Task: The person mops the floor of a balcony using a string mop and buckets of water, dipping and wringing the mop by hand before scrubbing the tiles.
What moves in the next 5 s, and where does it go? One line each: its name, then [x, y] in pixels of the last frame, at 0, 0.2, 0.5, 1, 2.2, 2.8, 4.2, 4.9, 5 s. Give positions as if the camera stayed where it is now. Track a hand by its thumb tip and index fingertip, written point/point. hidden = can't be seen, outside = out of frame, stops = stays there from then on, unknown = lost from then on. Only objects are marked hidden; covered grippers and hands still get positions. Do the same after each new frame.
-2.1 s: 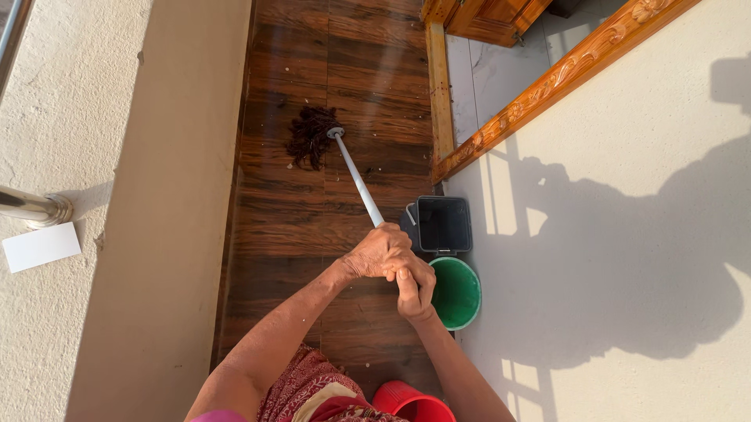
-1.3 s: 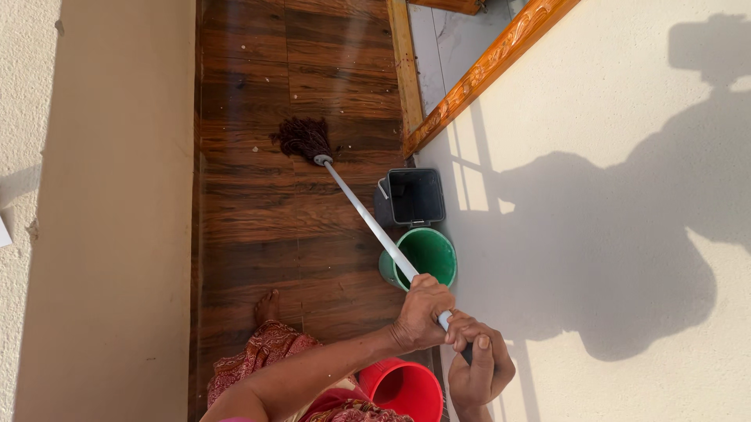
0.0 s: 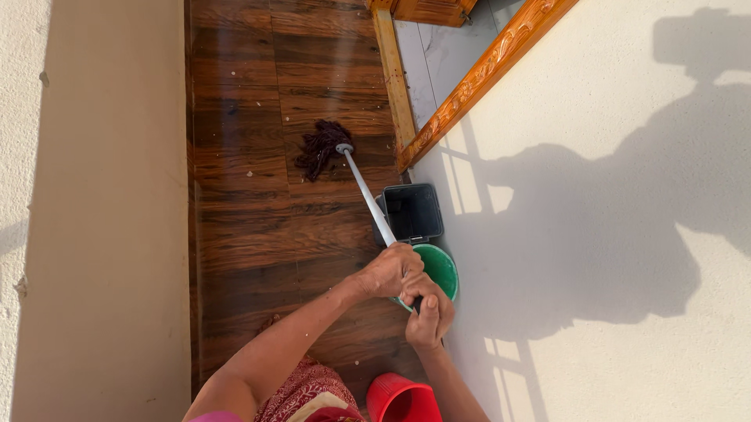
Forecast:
string mop with white handle: [366, 195] [358, 161] [354, 190] [363, 170] [351, 222] [347, 262] [271, 301] [206, 140] [201, 132]
left hand: [420, 288]/[401, 279] [387, 238]/[381, 232] [391, 279]/[382, 275] [394, 257]/[382, 245] [416, 263]/[398, 266] [414, 315]/[408, 311] [354, 322]/[345, 326] [268, 190]/[261, 189] [273, 190]/[267, 179]
right hand: [435, 298]/[410, 297] [379, 231]/[370, 238] [382, 282]/[373, 287] [394, 250]/[379, 257] [437, 314]/[424, 323] [481, 381]/[464, 381] [398, 395]/[388, 408] [247, 212]/[248, 219] [252, 206]/[251, 213]

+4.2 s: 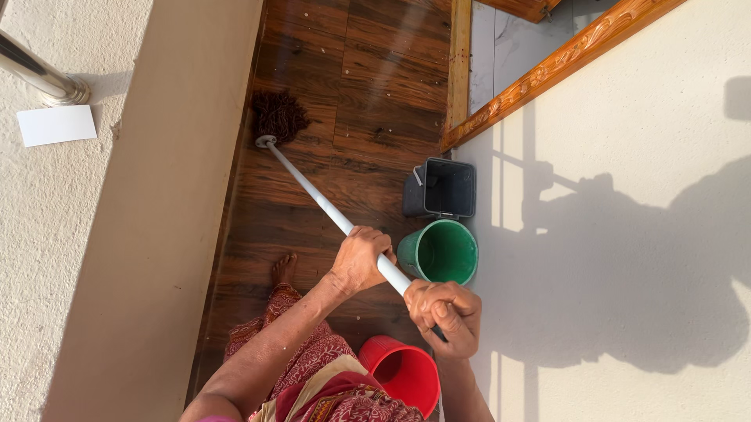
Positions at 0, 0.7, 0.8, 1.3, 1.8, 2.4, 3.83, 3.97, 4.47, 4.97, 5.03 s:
string mop with white handle: [327, 207] [289, 53] [288, 44] [290, 15] outside outside [457, 12] outside [476, 13] [471, 118] [476, 113]
left hand: [388, 257]/[380, 258] [327, 122]/[322, 119] [334, 122]/[331, 110] [324, 117]/[320, 87] [320, 109]/[314, 91] [396, 83]/[384, 65] [458, 107]/[472, 72] [450, 95]/[462, 52] [439, 125]/[446, 94] [482, 202]/[502, 177] [479, 188]/[501, 163]
right hand: [442, 303]/[428, 315] [317, 126]/[315, 134] [325, 120]/[321, 128] [321, 102]/[319, 92] [373, 78]/[374, 68] [397, 75]/[396, 67] [487, 74]/[471, 82] [488, 31]/[475, 43] [517, 100]/[502, 106] [557, 251]/[544, 255] [562, 241]/[545, 241]

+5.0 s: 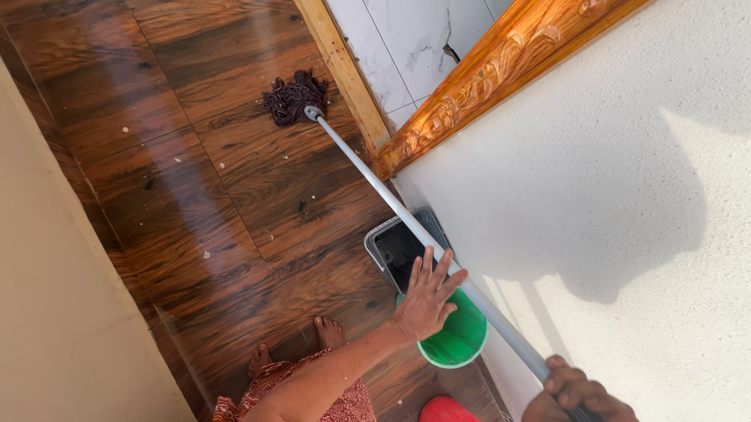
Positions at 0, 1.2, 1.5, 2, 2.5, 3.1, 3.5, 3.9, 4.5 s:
string mop with white handle: [400, 211] [269, 70] [286, 34] [314, 141] [263, 87] [125, 165] [174, 266] [63, 243] [220, 222]
left hand: [455, 305]/[466, 267] [314, 260]/[301, 228] [300, 261]/[286, 232] [372, 195]/[368, 190] [330, 131]/[329, 125] [235, 192]/[224, 196] [301, 267]/[285, 283] [203, 231]/[195, 244] [333, 238]/[316, 238]
right hand: [601, 408]/[576, 404] [351, 136]/[342, 152] [350, 41]/[340, 66] [490, 281]/[490, 272] [358, 145]/[359, 147] [245, 228]/[244, 229] [343, 363]/[328, 362] [194, 304]/[186, 328] [366, 309]/[362, 312]

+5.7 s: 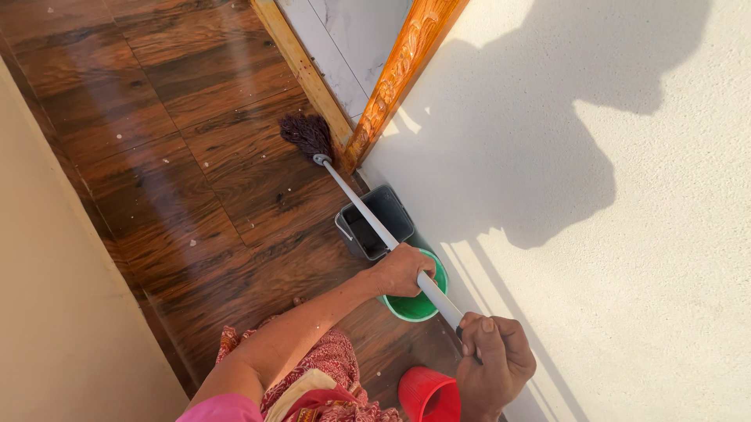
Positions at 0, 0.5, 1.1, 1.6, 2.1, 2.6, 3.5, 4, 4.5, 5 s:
string mop with white handle: [379, 229] [379, 215] [340, 72] [377, 166] [324, 228] [222, 307] [401, 325] [289, 403] outside outside
left hand: [427, 279]/[428, 274] [424, 269]/[427, 265] [345, 209]/[328, 177] [409, 212]/[409, 182] [381, 245]/[377, 236] [295, 295]/[286, 291] [451, 322]/[449, 321] [360, 354]/[356, 358] [320, 415]/outside [292, 391]/[286, 402]
right hand: [491, 314]/[479, 323] [485, 304]/[476, 313] [372, 88]/[376, 98] [477, 222]/[475, 229] [464, 267]/[463, 277] [352, 338]/[356, 344] [577, 415]/outside outside outside outside

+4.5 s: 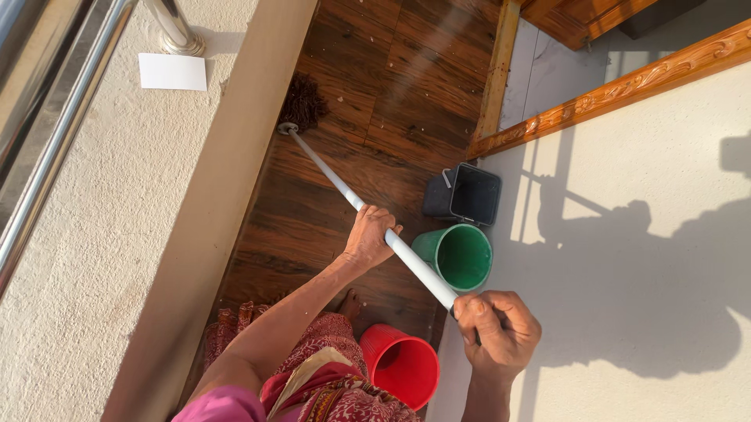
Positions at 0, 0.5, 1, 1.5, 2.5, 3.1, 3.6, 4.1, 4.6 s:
string mop with white handle: [351, 197] [347, 174] [396, 242] [465, 294] [456, 206] [504, 113] [501, 93] [497, 2] [487, 72]
left hand: [398, 229]/[388, 236] [378, 208]/[371, 209] [426, 295]/[415, 284] [469, 348]/[471, 339] [474, 311]/[468, 302] [489, 188]/[490, 181] [490, 183]/[486, 177] [471, 88]/[474, 83] [488, 192]/[488, 179]
right hand: [483, 300]/[475, 307] [414, 275]/[414, 280] [478, 378]/[475, 382] outside [474, 304]/[471, 305] [494, 167]/[493, 169] [490, 165]/[486, 168] [488, 46]/[485, 50] [504, 167]/[499, 170]

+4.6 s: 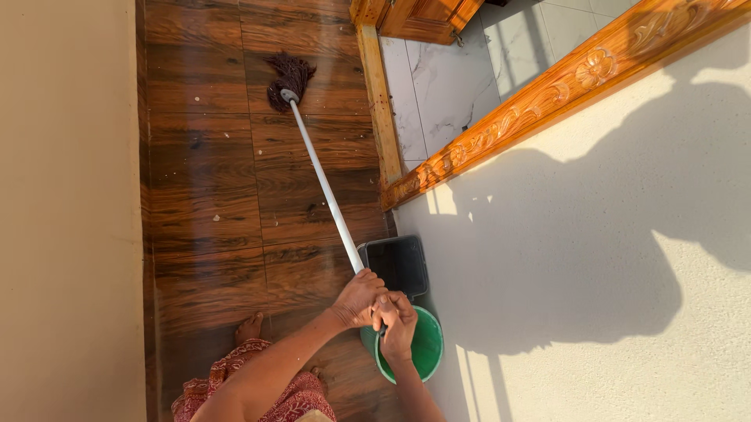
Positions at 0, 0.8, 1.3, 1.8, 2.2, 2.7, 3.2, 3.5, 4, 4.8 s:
string mop with white handle: [325, 188] [298, 127] [252, 148] [268, 202] [223, 86] [219, 164] [193, 168] [178, 92] [193, 198] [166, 85]
left hand: [384, 317]/[378, 305] [359, 188]/[352, 184] [303, 215]/[294, 215] [323, 242]/[313, 248] [267, 123]/[253, 133] [260, 221]/[253, 220] [235, 221]/[225, 226] [231, 152]/[223, 150] [237, 262]/[231, 261] [224, 152]/[222, 142]
right hand: [383, 300]/[380, 304] [377, 194]/[355, 192] [275, 246]/[268, 246] [293, 314]/[283, 309] [224, 129]/[212, 130] [205, 274]/[197, 272] [187, 292]/[177, 291] [187, 178]/[183, 181] [181, 347]/[176, 344] [182, 164]/[183, 166]

